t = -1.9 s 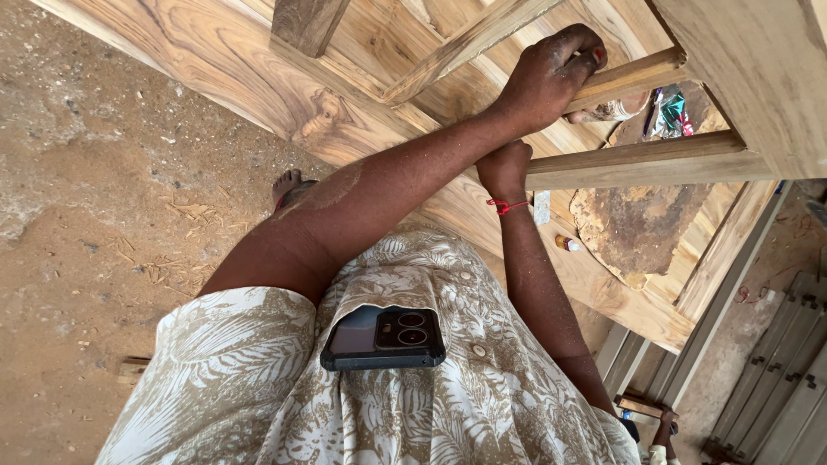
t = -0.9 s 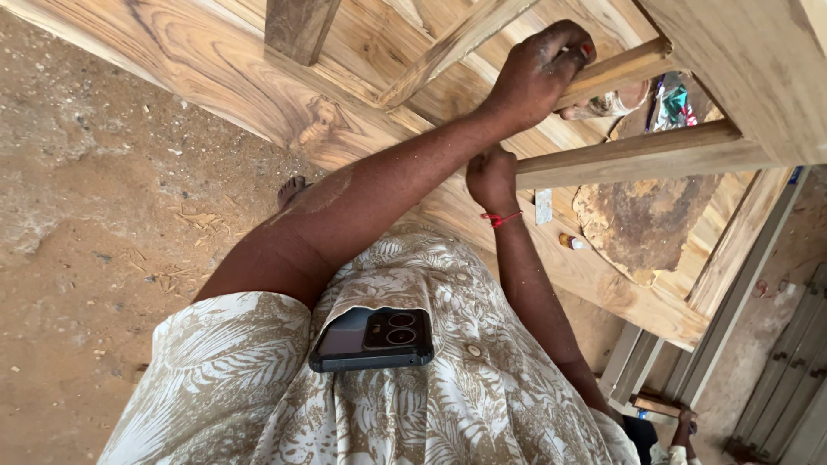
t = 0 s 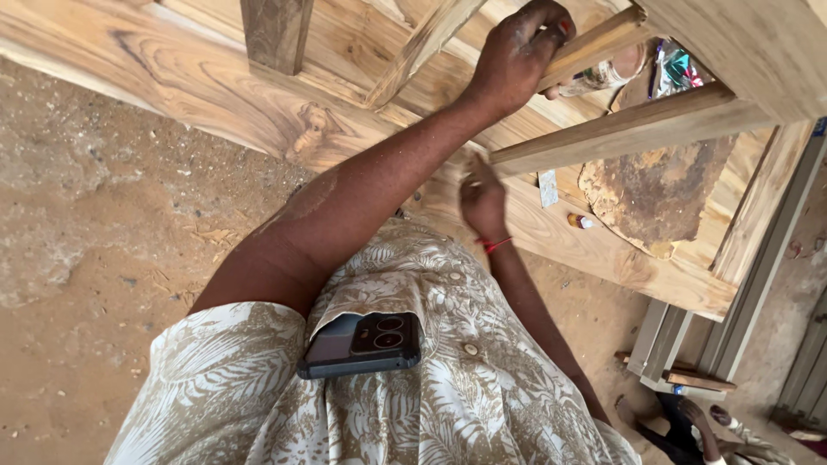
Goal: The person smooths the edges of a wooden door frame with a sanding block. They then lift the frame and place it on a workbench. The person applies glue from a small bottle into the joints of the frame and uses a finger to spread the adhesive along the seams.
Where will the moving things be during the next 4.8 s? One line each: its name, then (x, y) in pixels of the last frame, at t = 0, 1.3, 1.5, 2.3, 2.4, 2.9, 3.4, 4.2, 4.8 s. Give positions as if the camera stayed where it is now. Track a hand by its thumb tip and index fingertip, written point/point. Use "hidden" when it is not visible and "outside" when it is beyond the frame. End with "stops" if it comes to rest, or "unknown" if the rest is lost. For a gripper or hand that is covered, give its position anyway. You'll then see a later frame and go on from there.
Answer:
left hand: (557, 28)/(569, 30) (564, 34)/(578, 35) (564, 33)/(578, 34) (560, 38)/(575, 40) (558, 37)/(573, 41) (560, 38)/(572, 38) (563, 40)/(575, 41) (560, 43)/(573, 44) (555, 47)/(572, 47)
right hand: (470, 179)/(476, 148) (437, 191)/(456, 149) (438, 192)/(459, 149) (447, 185)/(474, 145) (449, 183)/(473, 141) (449, 176)/(464, 135) (459, 166)/(467, 127) (460, 163)/(460, 133) (453, 168)/(457, 135)

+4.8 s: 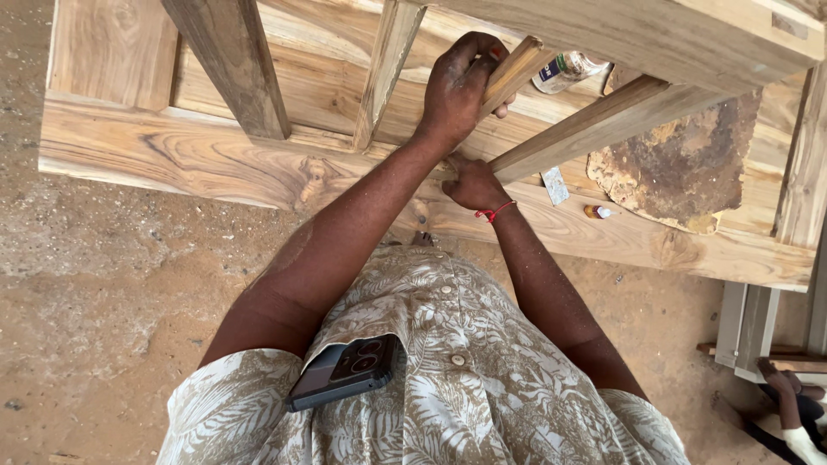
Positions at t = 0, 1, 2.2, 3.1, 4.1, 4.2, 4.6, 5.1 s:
small glue bottle with white nozzle: (596, 211) (596, 211) (596, 211) (557, 217) (417, 173) (418, 171) (422, 161) (417, 164)
left hand: (488, 59)/(505, 54) (483, 58)/(500, 54) (483, 65)/(498, 60) (392, 41)/(406, 39) (432, 50)/(453, 70) (432, 52)/(454, 71) (425, 53)/(447, 73) (433, 53)/(453, 70)
right hand: (446, 186)/(442, 155) (442, 205)/(443, 160) (450, 199)/(457, 158) (548, 212)/(563, 203) (425, 185)/(427, 162) (427, 183)/(428, 162) (429, 173)/(427, 160) (427, 171)/(426, 165)

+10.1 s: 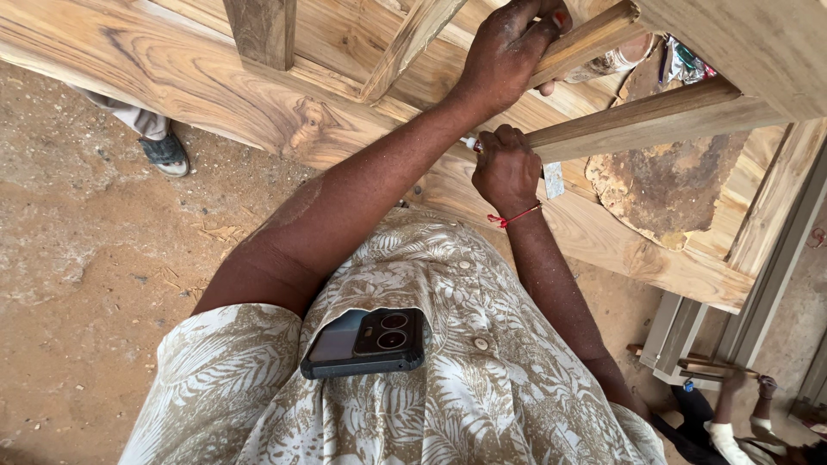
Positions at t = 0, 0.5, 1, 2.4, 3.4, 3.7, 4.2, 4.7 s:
small glue bottle with white nozzle: (476, 145) (496, 167) (575, 210) (569, 227) stops
left hand: (550, 24)/(564, 15) (548, 28)/(565, 26) outside (383, 38)/(363, 30) (511, 4)/(524, 23) (526, 22)/(541, 34) (540, 18)/(551, 25) (541, 18)/(553, 17)
right hand: (483, 154)/(481, 143) (488, 177)/(499, 158) (555, 208)/(565, 206) (685, 134)/(677, 133) (472, 172)/(471, 170) (447, 158)/(446, 148) (454, 151)/(455, 149) (450, 153)/(452, 152)

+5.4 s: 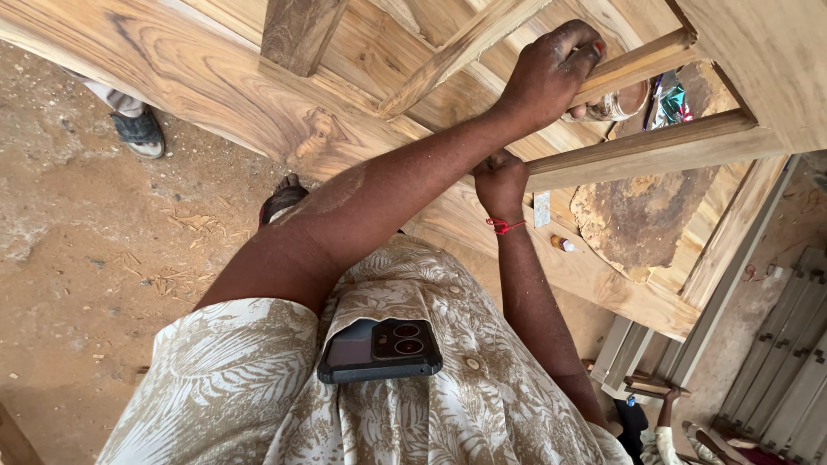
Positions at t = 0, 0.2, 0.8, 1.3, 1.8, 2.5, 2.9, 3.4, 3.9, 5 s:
left hand: (595, 52)/(600, 53) (594, 51)/(598, 52) (600, 49)/(602, 47) (604, 54)/(604, 52) (606, 51)/(607, 54) (598, 48)/(600, 51) (594, 45)/(598, 47) (587, 49)/(594, 53) (581, 51)/(592, 55) (574, 45)/(590, 51)
right hand: (476, 155)/(479, 157) (477, 157)/(477, 156) (484, 156)/(484, 161) (481, 155)/(487, 160) (482, 151)/(485, 158) (482, 149)/(477, 147) (485, 153)/(476, 140) (484, 168)/(479, 153) (484, 172)/(482, 154) (446, 183)/(463, 143)

